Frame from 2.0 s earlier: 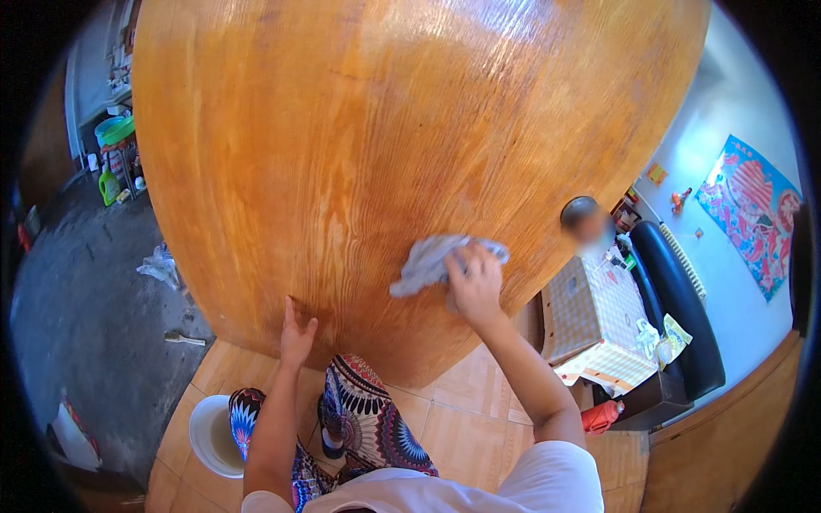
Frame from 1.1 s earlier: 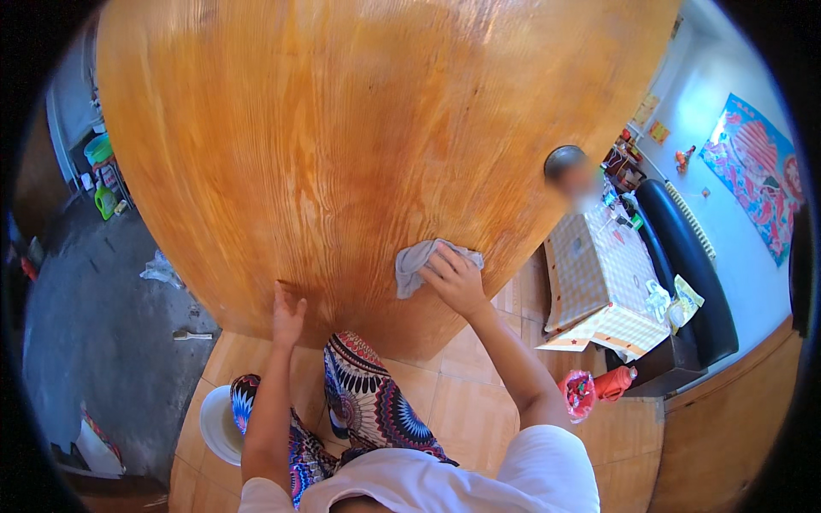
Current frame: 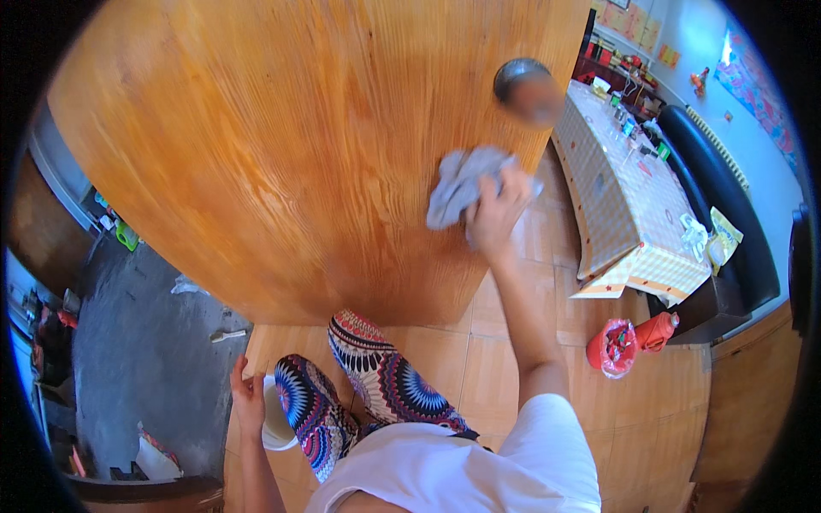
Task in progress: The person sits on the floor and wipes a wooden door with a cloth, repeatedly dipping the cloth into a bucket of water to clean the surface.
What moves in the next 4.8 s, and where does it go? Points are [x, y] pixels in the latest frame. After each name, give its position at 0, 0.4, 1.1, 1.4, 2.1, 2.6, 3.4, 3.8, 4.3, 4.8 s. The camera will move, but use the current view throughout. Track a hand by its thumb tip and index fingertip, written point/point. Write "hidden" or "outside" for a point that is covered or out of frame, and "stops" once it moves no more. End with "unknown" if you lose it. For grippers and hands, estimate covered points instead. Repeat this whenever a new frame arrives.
gray cloth: [472, 183] [478, 232] [499, 178] [473, 231] [442, 256] [454, 206] [445, 260] [445, 63] [391, 38] [335, 252]
left hand: [256, 375]/[239, 355] [264, 358]/[252, 341] [274, 365]/[267, 350] [289, 371]/[284, 358] [311, 381]/[305, 367] [315, 389]/[314, 376] [316, 378]/[315, 366] [314, 380]/[312, 370] [310, 383]/[308, 374] [310, 384]/[307, 375]
right hand: [479, 194]/[477, 178] [475, 238]/[483, 224] [500, 188]/[517, 174] [473, 239]/[471, 223] [443, 271]/[429, 266] [447, 220]/[458, 198] [454, 272]/[448, 268] [431, 103]/[439, 73] [408, 47]/[409, 6] [347, 254]/[324, 250]

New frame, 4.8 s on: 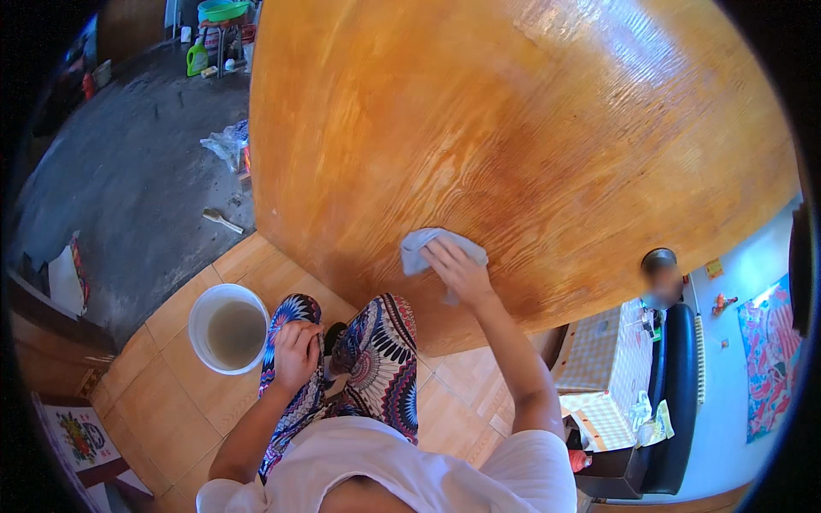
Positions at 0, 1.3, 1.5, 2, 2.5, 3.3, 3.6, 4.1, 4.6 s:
gray cloth: [436, 250] outside outside [360, 212] outside [374, 116] outside [321, 221] [486, 106]

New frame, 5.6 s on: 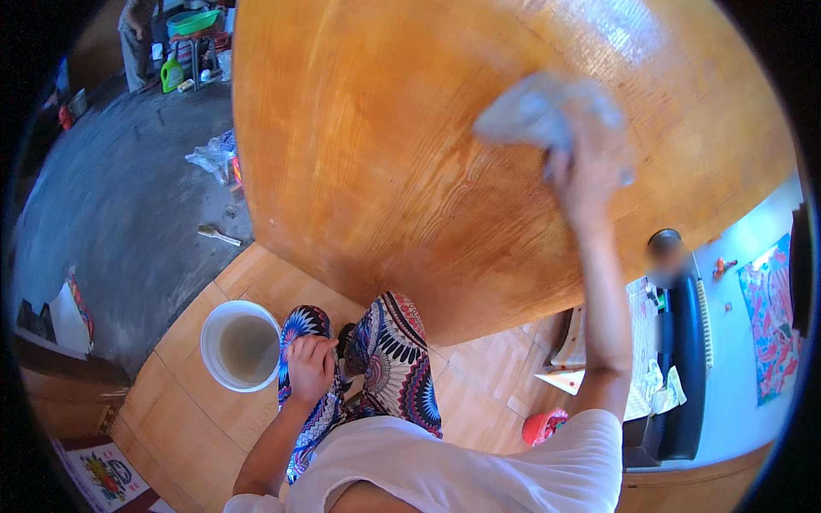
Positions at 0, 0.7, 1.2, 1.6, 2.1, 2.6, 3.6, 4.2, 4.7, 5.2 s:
gray cloth: [549, 118] [473, 271] [528, 278] [517, 289] [520, 297] [506, 307] outside [538, 173] outside outside
left hand: [330, 351]/[334, 344] [329, 353]/[334, 347] [329, 353]/[334, 346] [328, 348]/[334, 341] [331, 344]/[337, 338] [395, 343]/[402, 329] unknown
right hand: [562, 150]/[560, 115] [476, 286]/[466, 276] [519, 289]/[522, 279] [517, 304]/[520, 300] [515, 307]/[523, 296] [537, 304]/[517, 278] [616, 274]/[606, 255] [604, 276]/[599, 259] [601, 299]/[588, 280] [602, 305]/[584, 286]

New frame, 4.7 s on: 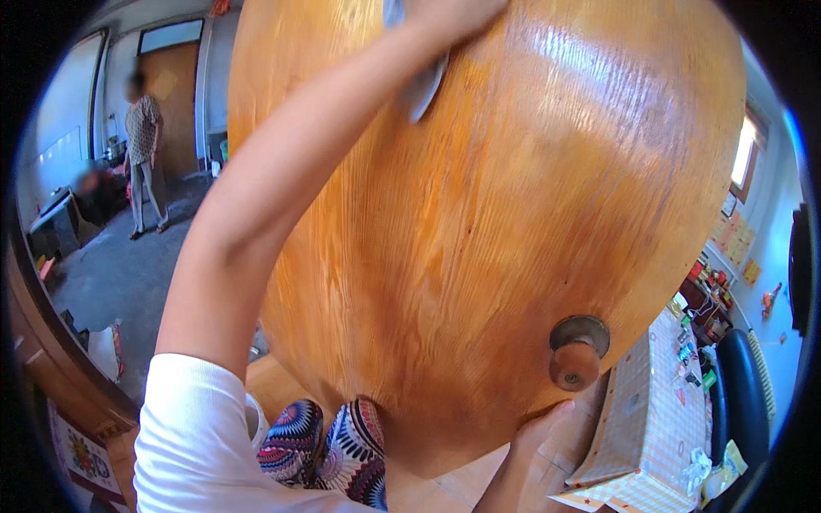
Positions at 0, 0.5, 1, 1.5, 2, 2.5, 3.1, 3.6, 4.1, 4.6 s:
gray cloth: [423, 58] [413, 34] [695, 85] outside [618, 209] [622, 66] [515, 71] [596, 246] [597, 119] [564, 166]
left hand: outside outside [712, 73]/[735, 60] outside [599, 215]/[642, 245] [634, 66]/[651, 42] [651, 18]/outside [588, 272]/[619, 294] [611, 127]/[636, 94] [552, 172]/[595, 169]
right hand: [570, 403]/[566, 386] [567, 409]/[552, 392] [570, 404]/[555, 385] [561, 404]/[547, 378] [565, 393]/[550, 378] [562, 393]/[549, 377] [562, 389]/[544, 378] [570, 377]/[550, 380] [570, 384]/[549, 386] [581, 383]/[559, 384]

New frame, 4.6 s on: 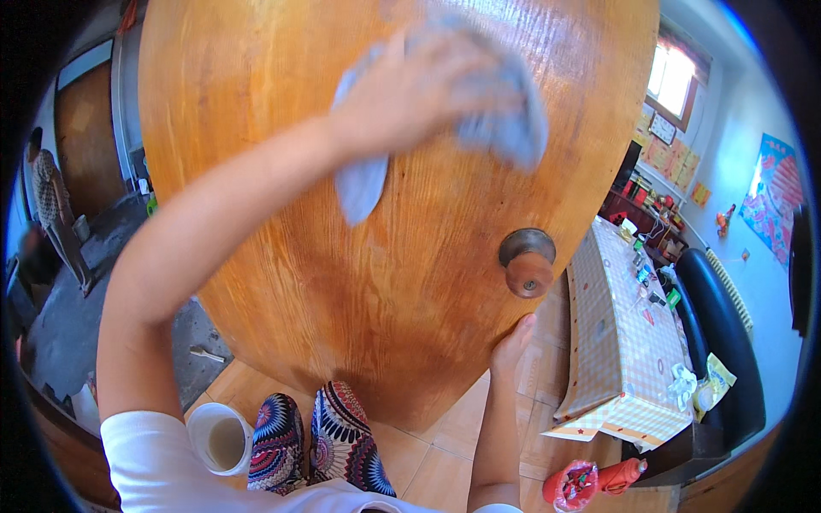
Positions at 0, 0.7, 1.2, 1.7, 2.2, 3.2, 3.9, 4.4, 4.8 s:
gray cloth: [462, 103] [466, 198] [504, 73] [489, 91] [445, 202] [371, 54] [346, 181] [275, 102] [243, 55]
left hand: [449, 111]/[498, 100] [465, 222]/[508, 221] [522, 77]/[553, 63] [495, 115]/[532, 104] [453, 221]/[490, 215] [361, 66]/[402, 44] [329, 187]/[366, 190] [276, 118]/[292, 92] [240, 66]/[253, 40]
right hand: [527, 316]/[505, 321] [522, 309]/[500, 313] [516, 312]/[496, 320] [518, 309]/[498, 317] [519, 310]/[497, 309] [528, 310]/[518, 296] [531, 311]/[525, 300] [539, 312]/[539, 296] [540, 308]/[535, 291]

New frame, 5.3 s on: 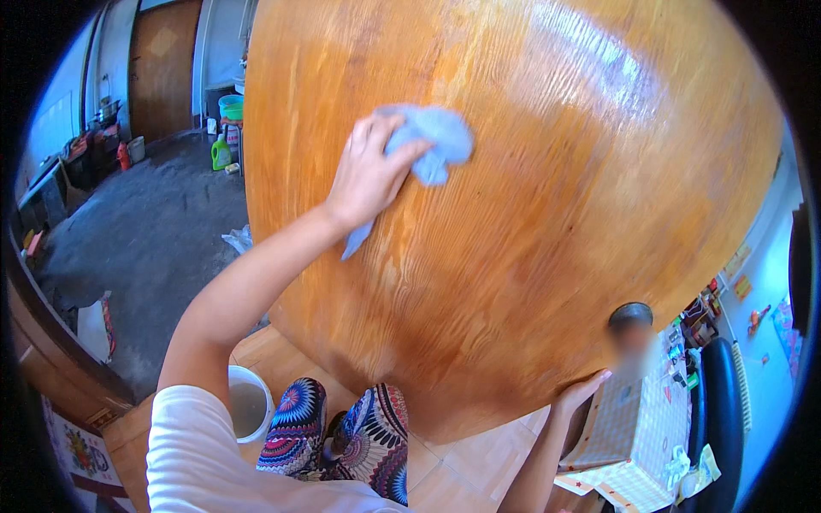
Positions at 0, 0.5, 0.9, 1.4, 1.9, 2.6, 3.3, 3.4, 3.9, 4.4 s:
gray cloth: [421, 141] [378, 243] [387, 286] [476, 314] [535, 272] outside outside [454, 6] [526, 39] [339, 69]
left hand: [401, 161]/[428, 144] [347, 218]/[384, 216] [365, 263]/[405, 254] [367, 333]/[397, 333] [360, 327]/[348, 314] [357, 331]/[353, 318] [364, 333]/[362, 322] [358, 331]/[357, 321] [356, 330]/[354, 317] [361, 337]/[358, 321]
right hand: [609, 372]/[603, 351] [574, 373]/[590, 373] [393, 375]/[416, 344] [496, 340]/[535, 294] [493, 291]/[535, 263] [488, 4]/outside outside [456, 30]/outside [548, 55]/[524, 20] [341, 90]/[323, 66]

